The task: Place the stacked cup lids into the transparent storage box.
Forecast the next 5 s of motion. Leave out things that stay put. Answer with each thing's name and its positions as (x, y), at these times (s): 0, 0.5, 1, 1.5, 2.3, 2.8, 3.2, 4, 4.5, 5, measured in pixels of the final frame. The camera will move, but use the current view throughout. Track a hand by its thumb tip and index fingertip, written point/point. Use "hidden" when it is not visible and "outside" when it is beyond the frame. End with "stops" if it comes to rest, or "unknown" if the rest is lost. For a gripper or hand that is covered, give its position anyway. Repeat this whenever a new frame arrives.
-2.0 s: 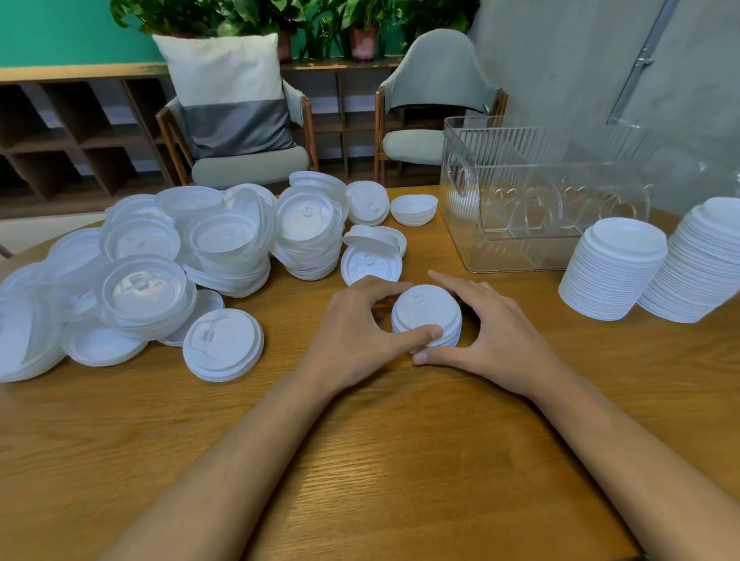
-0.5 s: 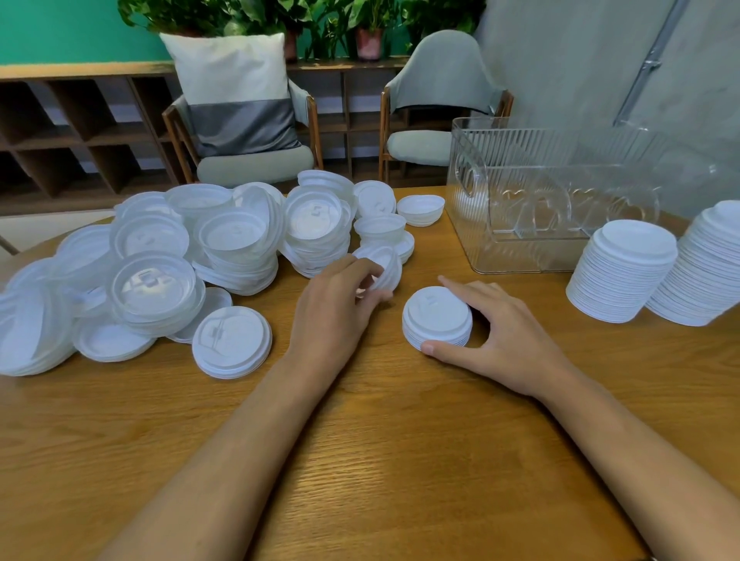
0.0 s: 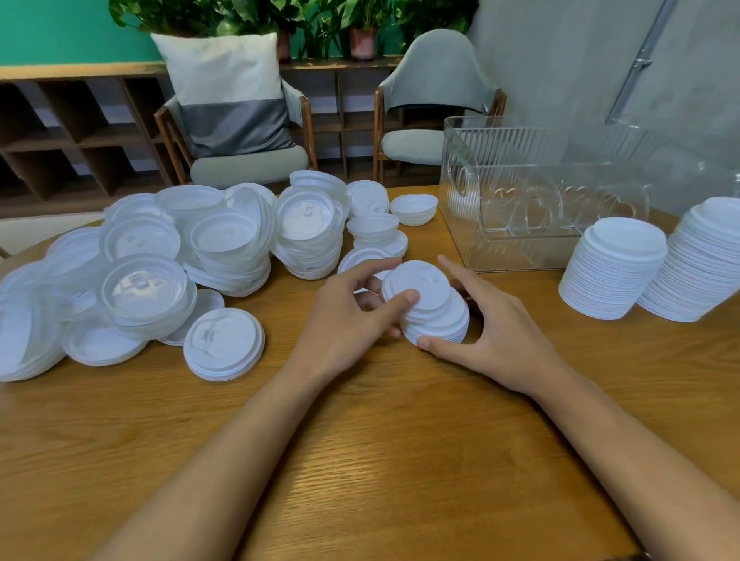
white cup lid: (416, 289) (426, 308) (427, 311) (427, 313) (431, 310) (441, 309) hidden hidden hidden hidden
white cup lid: hidden (367, 269) (367, 269) (367, 269) (374, 277) (406, 275) (429, 302) (427, 307) (434, 301) (435, 301)
left hand: (411, 293)/(403, 262) (421, 334)/(422, 274) (450, 332)/(414, 294) (439, 335)/(418, 295) (371, 299)/(383, 268) (393, 291)/(384, 234) (426, 314)/(412, 283) (439, 329)/(415, 291) (377, 279)/(382, 250) (378, 278)/(386, 256)
right hand: (420, 345)/(437, 256) (418, 352)/(425, 276) (417, 366)/(425, 278) (417, 365)/(428, 273) (418, 349)/(433, 269) (421, 338)/(438, 263) (418, 342)/(434, 263) (418, 357)/(430, 266) (421, 340)/(439, 265) (420, 338)/(439, 266)

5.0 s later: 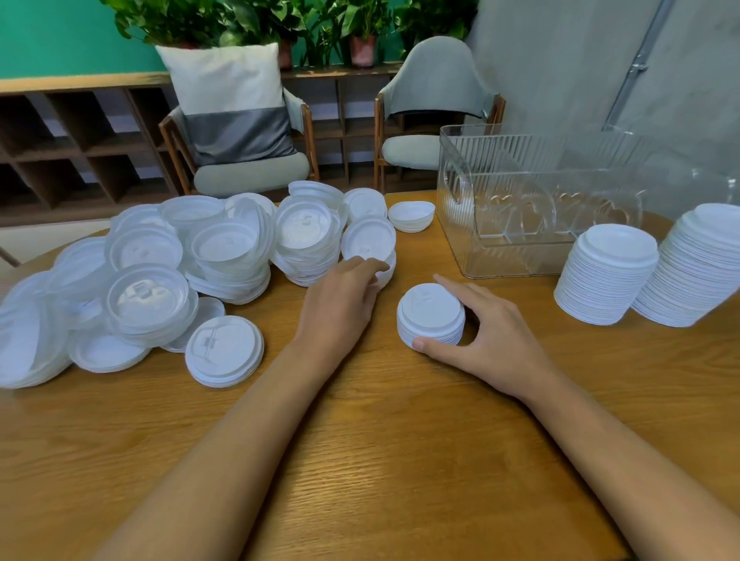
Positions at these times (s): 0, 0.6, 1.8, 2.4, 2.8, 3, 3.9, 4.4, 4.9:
white cup lid: (369, 241) (383, 277) (419, 315) (419, 318) (421, 316) (422, 316) (424, 319) (425, 314) (422, 310)
left hand: (375, 285)/(383, 263) (363, 276)/(359, 243) (415, 339)/(412, 268) (433, 337)/(413, 281) (447, 334)/(424, 292) (448, 331)/(424, 287) (413, 309)/(414, 297) (370, 310)/(374, 285) (375, 307)/(368, 280)
right hand: (416, 344)/(435, 273) (414, 345)/(433, 264) (411, 359)/(421, 279) (413, 367)/(424, 273) (415, 366)/(427, 273) (414, 365)/(425, 273) (412, 362)/(427, 275) (417, 353)/(432, 271) (415, 351)/(424, 279)

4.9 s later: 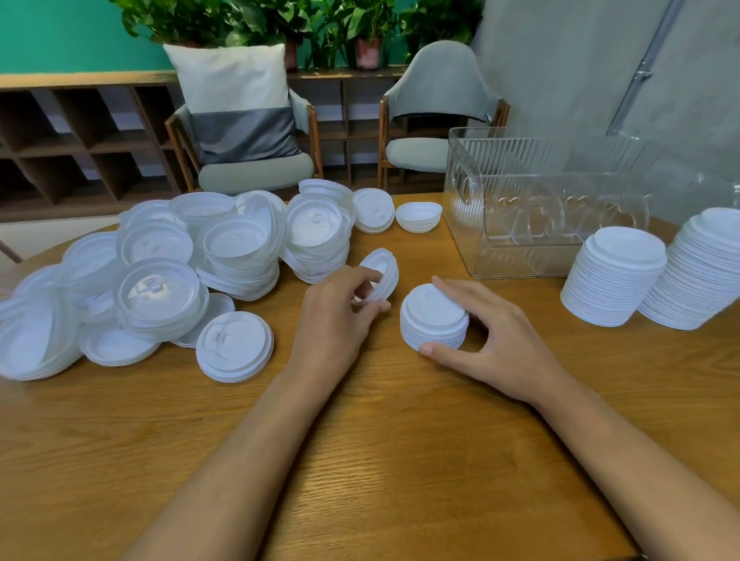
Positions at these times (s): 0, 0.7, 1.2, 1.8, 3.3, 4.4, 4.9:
white cup lid: (377, 275) (370, 281) (382, 277) (414, 313) (428, 309) (432, 309) (437, 306)
white cup lid: hidden hidden hidden (351, 286) (351, 286) (362, 289) (384, 274)
left hand: (385, 306)/(378, 279) (384, 305)/(386, 294) (377, 284)/(388, 263) (378, 282)/(396, 277) (433, 333)/(412, 256) (386, 304)/(368, 289) (366, 257)/(376, 256)
right hand: (425, 349)/(433, 278) (427, 343)/(434, 277) (426, 344)/(435, 277) (422, 354)/(428, 269) (426, 355)/(430, 276) (426, 353)/(437, 274) (425, 346)/(447, 252)

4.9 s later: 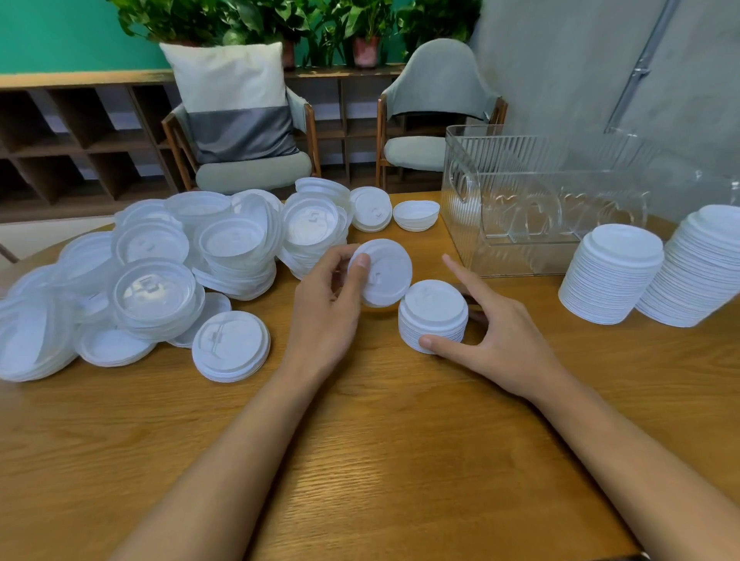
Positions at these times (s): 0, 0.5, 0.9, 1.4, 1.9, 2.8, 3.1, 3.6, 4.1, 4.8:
short stack of white cup lids: (432, 317) (422, 335) (421, 324) (423, 325) (423, 325) (466, 292) (463, 294) (446, 310) (445, 314) (435, 313)
white cup lid: (380, 273) (413, 297) (418, 308) (422, 310) (423, 312) (469, 278) (466, 279) (449, 296) (453, 299) hidden
white cup lid: (416, 212) (416, 212) (416, 212) (416, 212) (416, 212) (417, 212) (418, 225) (384, 269) (415, 270) (434, 297)
white cup lid: hidden hidden hidden hidden hidden hidden hidden (398, 276) (380, 281) (380, 281)
left hand: (363, 256)/(372, 255) (387, 269)/(388, 261) (444, 324)/(415, 289) (432, 333)/(416, 283) (441, 335)/(418, 288) (417, 234)/(419, 212) (410, 243)/(411, 243) (386, 298)/(379, 295) (401, 282)/(395, 241) (450, 315)/(422, 270)
right hand: (422, 345)/(444, 251) (414, 359)/(426, 261) (417, 356)/(418, 275) (420, 358)/(425, 271) (418, 360)/(427, 275) (449, 315)/(477, 251) (447, 318)/(473, 251) (431, 338)/(453, 262) (430, 333)/(453, 248) (426, 340)/(438, 262)

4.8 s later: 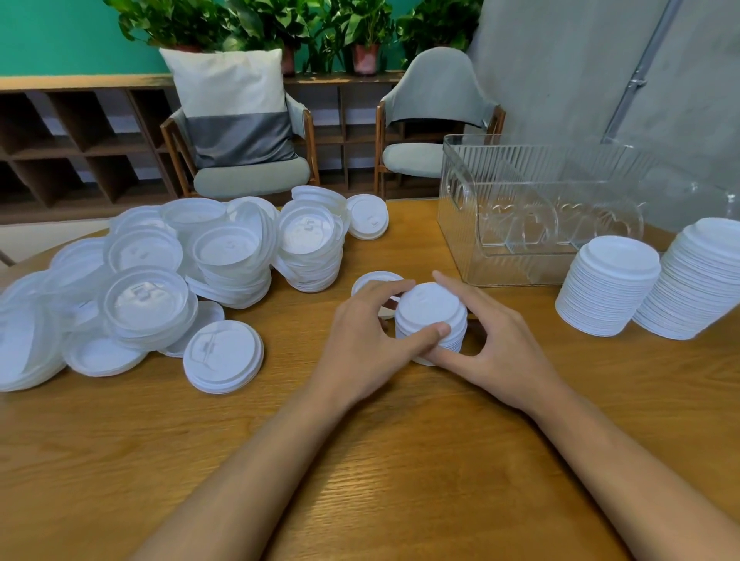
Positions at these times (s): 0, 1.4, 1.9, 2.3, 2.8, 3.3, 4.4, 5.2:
short stack of white cup lids: (430, 324) (431, 325) (434, 324) (433, 325) (427, 327) (427, 328) (457, 305) (453, 305)
white cup lid: (377, 290) (373, 283) (397, 269) (429, 304) (427, 310) (427, 314) (462, 285) (462, 282)
left hand: (446, 327)/(418, 280) (372, 308)/(371, 298) (376, 278)/(370, 240) (429, 311)/(412, 288) (446, 333)/(418, 288) (455, 333)/(413, 299) (403, 220)/(400, 200) (407, 226)/(394, 213)
right hand: (421, 352)/(435, 273) (422, 360)/(436, 273) (423, 347)/(447, 257) (423, 348)/(432, 274) (417, 357)/(432, 270) (421, 359)/(430, 278) (438, 327)/(465, 260) (434, 330)/(459, 264)

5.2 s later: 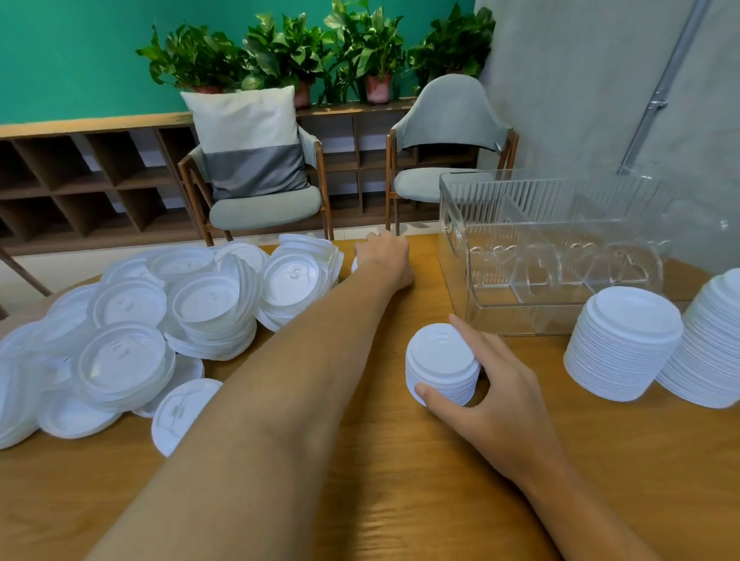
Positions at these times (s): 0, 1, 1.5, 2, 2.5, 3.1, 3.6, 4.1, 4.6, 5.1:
short stack of white cup lids: (442, 365) (431, 386) (399, 403) (386, 425) (384, 416) (387, 416) (385, 416) (397, 407) (394, 407) (386, 419)
white cup lid: (442, 350) (432, 369) (404, 384) hidden hidden hidden hidden hidden hidden hidden
white cup lid: (365, 264) (347, 359) (330, 373) (357, 406) (371, 402) (377, 405) (374, 406) (388, 396) (384, 396) (384, 407)
white cup lid: hidden (370, 344) (360, 346) (349, 348) (349, 348) (349, 348) (349, 348) (353, 344) (337, 331) (362, 356)
left hand: (405, 265)/(392, 251) (366, 380)/(359, 312) (362, 400)/(336, 327) (398, 428)/(373, 371) (404, 427)/(373, 365) (406, 432)/(382, 367) (407, 432)/(385, 368) (342, 377)/(354, 354) (337, 356)/(330, 324) (331, 351)/(337, 309)
right hand: (420, 394)/(449, 318) (412, 415)/(432, 333) (383, 434)/(402, 340) (380, 450)/(383, 361) (373, 451)/(386, 355) (371, 460)/(387, 356) (372, 458)/(390, 352) (382, 444)/(399, 346) (374, 442)/(395, 346) (374, 450)/(401, 329)

